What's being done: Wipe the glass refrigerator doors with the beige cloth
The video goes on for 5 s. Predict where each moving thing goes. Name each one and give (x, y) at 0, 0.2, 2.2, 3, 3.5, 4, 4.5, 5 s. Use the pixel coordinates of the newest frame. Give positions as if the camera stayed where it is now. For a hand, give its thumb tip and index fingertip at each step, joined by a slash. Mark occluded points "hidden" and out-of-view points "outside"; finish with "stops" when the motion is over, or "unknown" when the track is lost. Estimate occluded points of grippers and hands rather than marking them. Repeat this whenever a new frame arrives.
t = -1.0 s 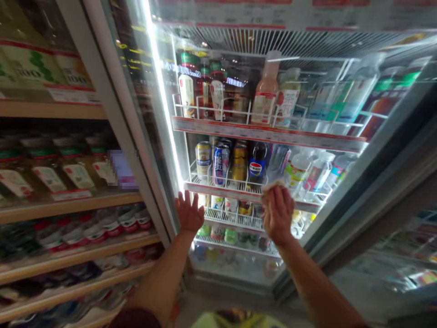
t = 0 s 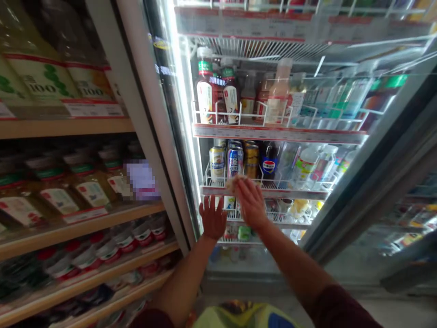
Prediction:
beige cloth: (236, 183) (235, 200) hidden hidden hidden hidden hidden hidden
glass refrigerator door: (263, 141) (263, 141) (276, 167) hidden hidden hidden hidden hidden
left hand: (223, 212)/(221, 198) (220, 216)/(217, 200) (383, 235)/(360, 230) unknown
right hand: (245, 199)/(237, 185) (251, 210)/(236, 202) unknown

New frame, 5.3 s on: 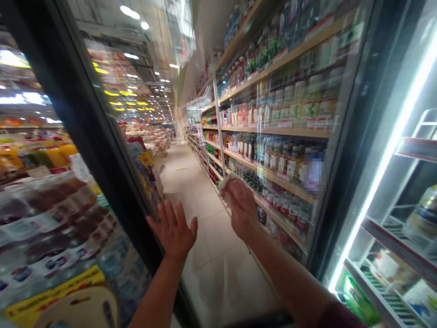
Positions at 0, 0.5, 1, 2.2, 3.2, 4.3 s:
beige cloth: (227, 185) (224, 203) (225, 202) (223, 199) (254, 192) (208, 197)
glass refrigerator door: (229, 146) (230, 154) (220, 154) (221, 155) (217, 154) (212, 151)
right hand: (240, 203)/(230, 187) (237, 217)/(226, 202) (230, 218)/(222, 203) (234, 213)/(225, 199) (252, 210)/(248, 195) (201, 218)/(194, 214)

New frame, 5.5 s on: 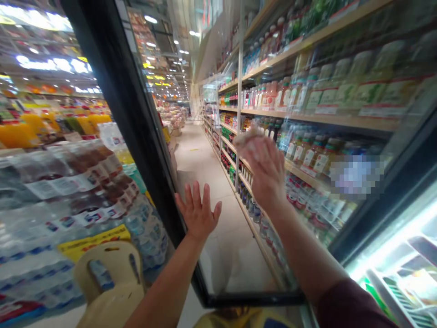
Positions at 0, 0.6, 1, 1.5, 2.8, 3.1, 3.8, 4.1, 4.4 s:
beige cloth: (249, 139) (340, 129) (314, 138) (326, 165) (285, 148) (251, 160) (311, 147) (298, 158) (271, 170)
glass refrigerator door: (246, 132) (253, 128) (256, 126) (259, 124) (239, 120) (243, 119) (247, 115) (243, 118) (239, 118)
left hand: (218, 201)/(207, 185) (218, 178)/(208, 158) (218, 179)/(207, 159) (217, 174)/(210, 155) (216, 170)/(209, 152) (217, 171)/(209, 152) stops
right hand: (259, 167)/(245, 148) (324, 151)/(347, 120) (302, 167)/(313, 140) (309, 185)/(325, 166) (276, 170)/(282, 151) (259, 177)/(258, 159) (297, 165)/(309, 146) (288, 177)/(294, 160) (275, 186)/(276, 169)

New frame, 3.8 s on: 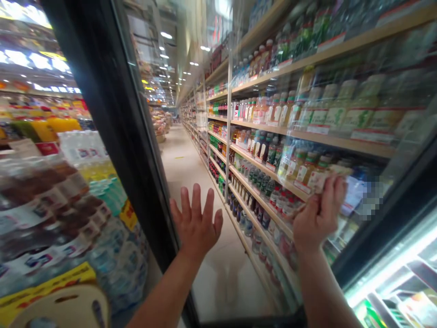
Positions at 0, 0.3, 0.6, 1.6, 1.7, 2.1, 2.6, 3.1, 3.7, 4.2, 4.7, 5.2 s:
beige cloth: (328, 180) (312, 190) (281, 202) (216, 202) (197, 187) (193, 142) (197, 137) (179, 149) (217, 195) (213, 184) (248, 162) (196, 134)
glass refrigerator door: (253, 141) (249, 145) (244, 145) (256, 137) (258, 136) (259, 135) (261, 137) (257, 140) (260, 138) stops
left hand: (218, 207)/(212, 190) (218, 208)/(212, 191) (219, 208)/(213, 190) (212, 212)/(222, 192) (203, 208)/(212, 180) (223, 179)/(213, 148) (224, 174)/(223, 145) (210, 184)/(201, 157) (225, 208)/(231, 191) (222, 200)/(229, 182) (249, 190)/(262, 170) (223, 172)/(223, 144)
right hand: (311, 198)/(326, 179) (300, 210)/(308, 194) (285, 219)/(288, 204) (260, 228)/(271, 212) (259, 228)/(271, 213) (259, 229)/(270, 214) (259, 228)/(271, 215) (260, 229)/(272, 218) (264, 231)/(274, 220) (263, 231)/(273, 220) stops

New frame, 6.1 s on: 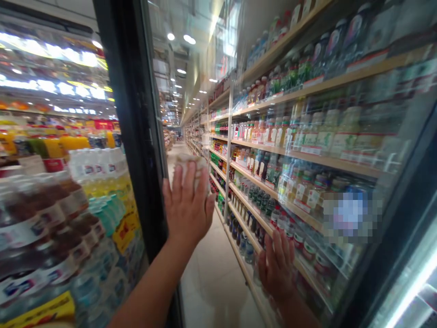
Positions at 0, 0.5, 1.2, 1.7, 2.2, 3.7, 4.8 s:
beige cloth: (191, 169) (213, 168) (346, 153) (388, 136) (376, 122) (297, 110) (367, 153)
glass refrigerator door: (259, 159) (269, 163) (283, 170) (286, 178) (291, 178) (282, 175) (281, 170)
left hand: (218, 199)/(212, 175) (198, 230)/(201, 174) (217, 168)/(202, 132) (218, 168)/(206, 132) (219, 169)/(205, 132) (217, 167)/(204, 135) (222, 170)/(200, 135)
right hand: (264, 251)/(268, 238) (216, 212)/(224, 184) (332, 169)/(343, 137) (373, 139)/(389, 110) (371, 116)/(390, 84) (290, 146)/(276, 118) (367, 154)/(381, 125)

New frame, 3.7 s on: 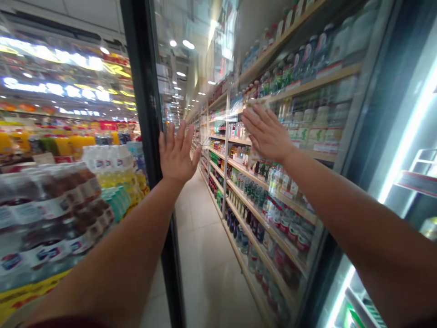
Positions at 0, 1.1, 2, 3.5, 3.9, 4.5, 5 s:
beige cloth: (255, 108) (308, 139) (276, 95) (211, 121) (317, 132) (201, 146) (193, 115)
glass refrigerator door: (249, 155) (247, 151) (253, 150) (247, 148) (241, 152) (238, 161) (239, 157)
left hand: (201, 148)/(193, 126) (204, 148)/(191, 126) (205, 149)/(192, 126) (202, 152)/(190, 130) (201, 152)/(189, 129) (193, 150)/(185, 125) (206, 138)/(196, 118)
right hand: (253, 133)/(244, 115) (305, 139)/(317, 119) (262, 112)/(265, 88) (200, 147)/(185, 129) (303, 135)/(314, 113) (198, 128)/(197, 106) (236, 146)/(230, 124)

